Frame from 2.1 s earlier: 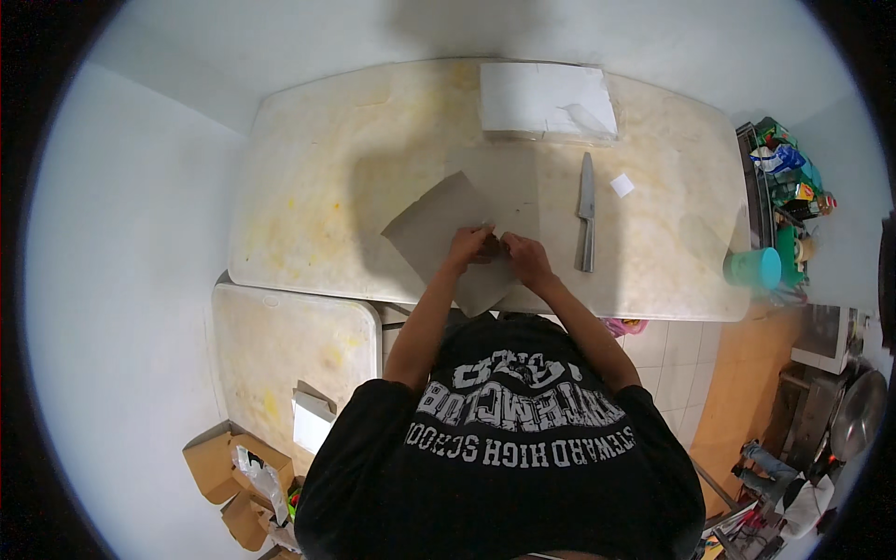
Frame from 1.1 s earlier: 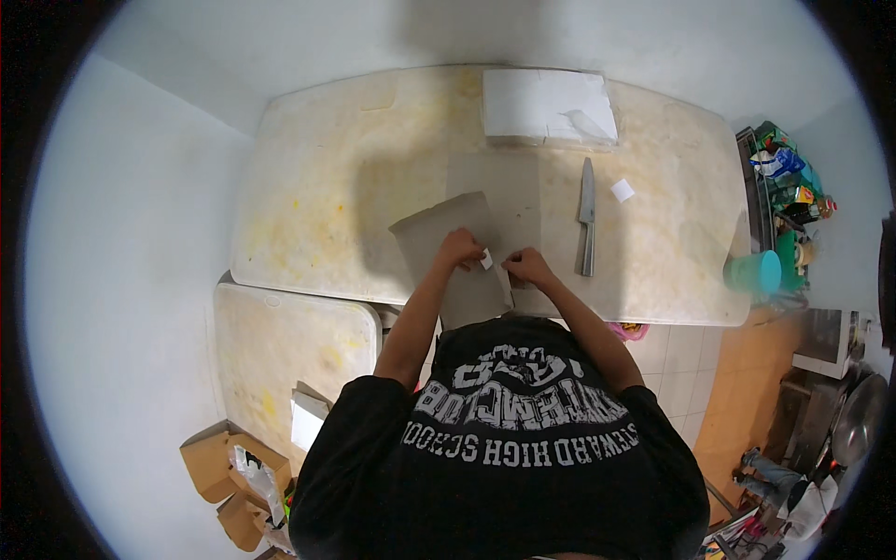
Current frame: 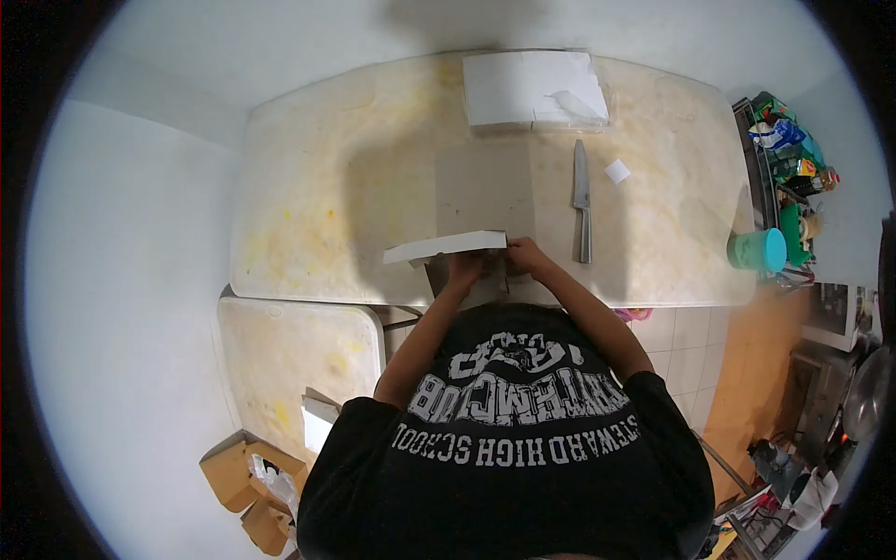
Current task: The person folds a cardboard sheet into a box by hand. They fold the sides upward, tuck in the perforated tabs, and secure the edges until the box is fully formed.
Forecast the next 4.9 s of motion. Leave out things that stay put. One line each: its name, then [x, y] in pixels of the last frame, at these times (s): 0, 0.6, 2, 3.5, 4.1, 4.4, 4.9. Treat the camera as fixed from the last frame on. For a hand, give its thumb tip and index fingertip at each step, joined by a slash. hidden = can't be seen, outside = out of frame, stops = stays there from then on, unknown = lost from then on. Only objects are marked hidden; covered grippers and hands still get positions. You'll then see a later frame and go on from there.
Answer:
grey and white folding cardboard box: [454, 258] [455, 251] [456, 257] [455, 253] [472, 248] stops
left hand: [486, 254]/[482, 241] [491, 247]/[490, 241] [494, 252]/[492, 241] [492, 244]/[489, 238] [502, 227]/[492, 217] [498, 236]/[486, 222] [493, 238]/[487, 229]
right hand: [501, 243]/[501, 253] [502, 245]/[501, 248] [502, 246]/[504, 252] [503, 251]/[514, 243] [517, 234]/[518, 231] [511, 230]/[517, 229] [505, 233]/[510, 232]

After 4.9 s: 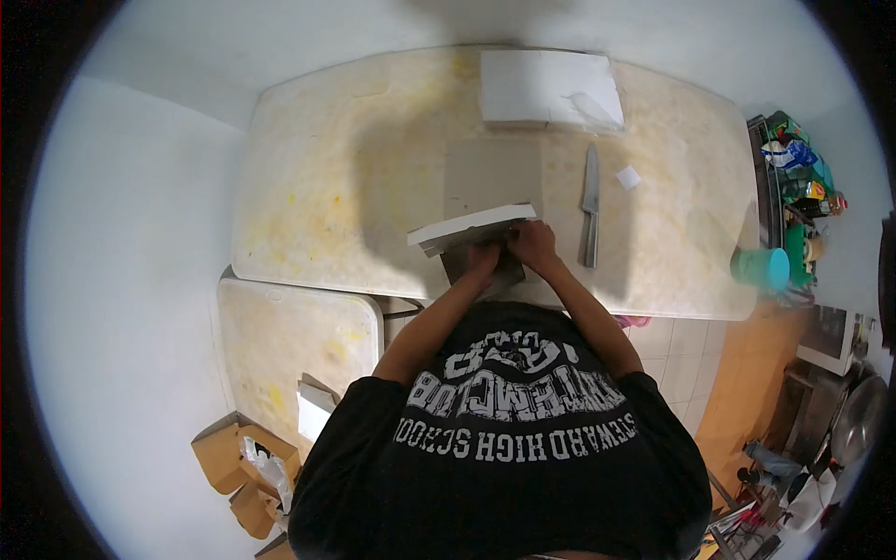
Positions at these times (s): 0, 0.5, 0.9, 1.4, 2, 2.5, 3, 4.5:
grey and white folding cardboard box: [475, 244] [476, 247] [489, 244] [506, 229] [518, 215] [497, 204] [492, 204] [475, 243]
left hand: [497, 236]/[491, 227] [503, 234]/[500, 223] [506, 241]/[507, 229] [459, 242]/[458, 247] [490, 256]/[488, 250] [484, 244]/[482, 241] [477, 234]/[479, 230] [506, 240]/[498, 235]
right hand: [510, 232]/[514, 231] [513, 235]/[518, 225] [514, 232]/[522, 227] [542, 205]/[547, 205] [512, 252]/[501, 243] [519, 252]/[508, 248] [519, 250]/[506, 245] [523, 239]/[522, 229]

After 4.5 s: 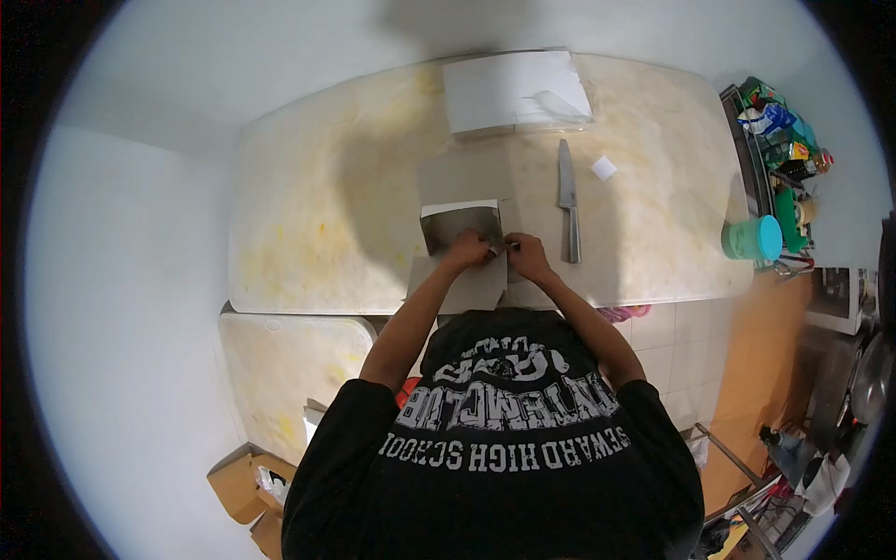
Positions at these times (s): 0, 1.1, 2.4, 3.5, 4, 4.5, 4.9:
grey and white folding cardboard box: [459, 255] [456, 248] [454, 238] [450, 240] stops
left hand: [490, 248]/[482, 244] [486, 241]/[485, 237] [486, 236]/[484, 230] stops
right hand: [506, 244]/[503, 234] [506, 239]/[502, 231] [500, 232]/[501, 227] stops

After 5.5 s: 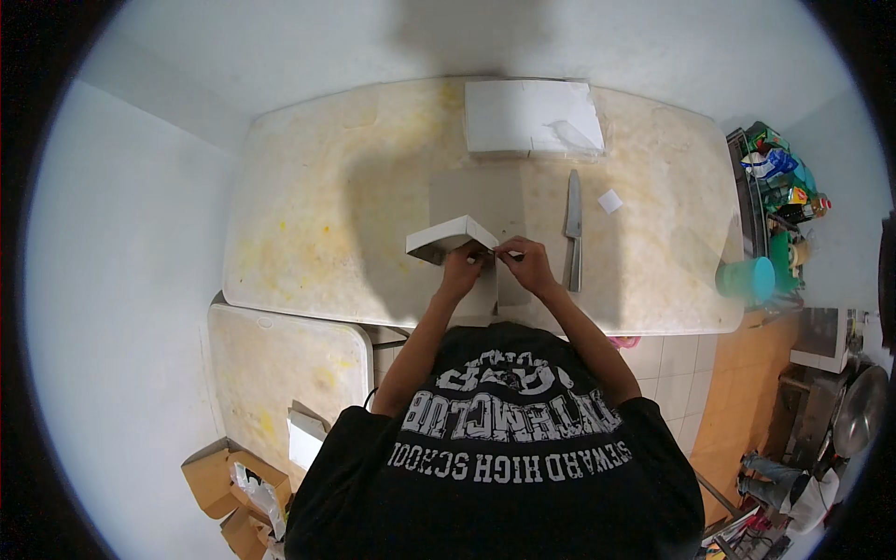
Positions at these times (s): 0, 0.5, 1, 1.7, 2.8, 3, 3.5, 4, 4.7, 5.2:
grey and white folding cardboard box: [454, 258] [458, 254] [461, 256] [452, 262] [487, 257] [487, 246] [501, 250] [510, 270] [483, 265] [466, 266]
left hand: [484, 254]/[486, 244] [488, 253]/[488, 244] [489, 256]/[491, 245] [482, 253]/[485, 245] [459, 226]/[453, 223] [459, 233]/[452, 236] [470, 253]/[451, 219] [473, 253]/[469, 222] [509, 244]/[498, 232] [490, 235]/[491, 241]
right hand: [498, 250]/[497, 244] [502, 249]/[505, 241] [496, 254]/[500, 239] [494, 253]/[490, 237] [518, 227]/[505, 223] [533, 236]/[529, 212] [545, 237]/[540, 231] [540, 241]/[537, 225] [528, 229]/[527, 220] [512, 240]/[511, 234]

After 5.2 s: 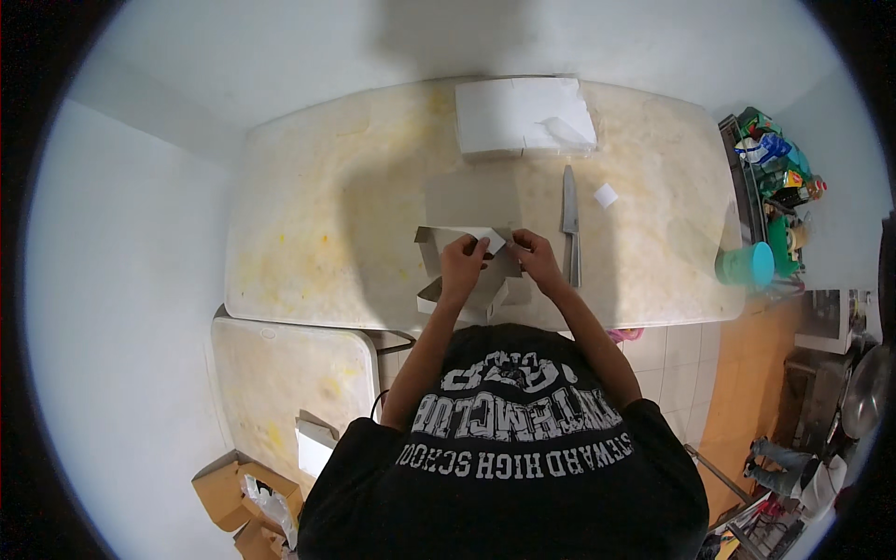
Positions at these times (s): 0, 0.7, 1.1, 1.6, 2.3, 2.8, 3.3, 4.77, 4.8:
grey and white folding cardboard box: [465, 269] [455, 275] [455, 277] [450, 267] [451, 266] [456, 259] [456, 258] [460, 240] [460, 240]
left hand: [487, 236]/[488, 242] [483, 244]/[481, 241] [482, 245]/[483, 240] [486, 247]/[483, 235] [492, 247]/[491, 235] [510, 257]/[497, 227] [518, 262]/[501, 224] [496, 266]/[493, 252] [496, 267]/[495, 254]
right hand: [510, 241]/[508, 235] [495, 247]/[494, 241] [495, 245]/[494, 239] [498, 245]/[497, 241] [502, 242]/[499, 241] [503, 239]/[504, 236] [509, 232]/[508, 228] [510, 263]/[506, 247] [512, 264]/[507, 249]

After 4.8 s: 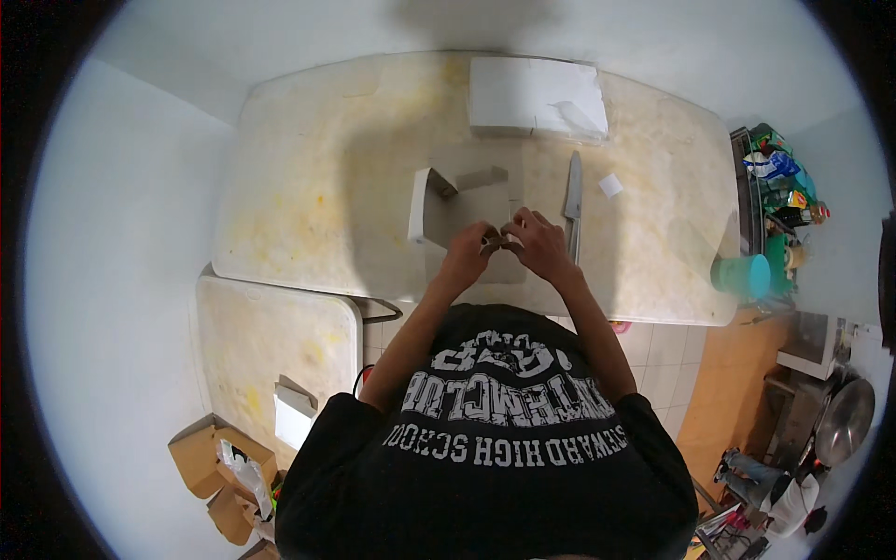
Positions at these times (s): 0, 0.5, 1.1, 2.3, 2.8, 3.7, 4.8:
grey and white folding cardboard box: [459, 213] [467, 222] [469, 224] [464, 229] [455, 235] [454, 251] [454, 247]
left hand: [493, 243]/[493, 230] [491, 261]/[488, 253] [490, 262]/[490, 258] [463, 276]/[470, 271] [498, 210]/[508, 202] [490, 229]/[484, 226] [487, 230]/[483, 226]
right hand: [509, 242]/[506, 226] [503, 263]/[504, 253] [503, 264]/[504, 257] [501, 240]/[508, 226] [511, 226]/[514, 220] [512, 241]/[510, 236] [517, 244]/[513, 239]

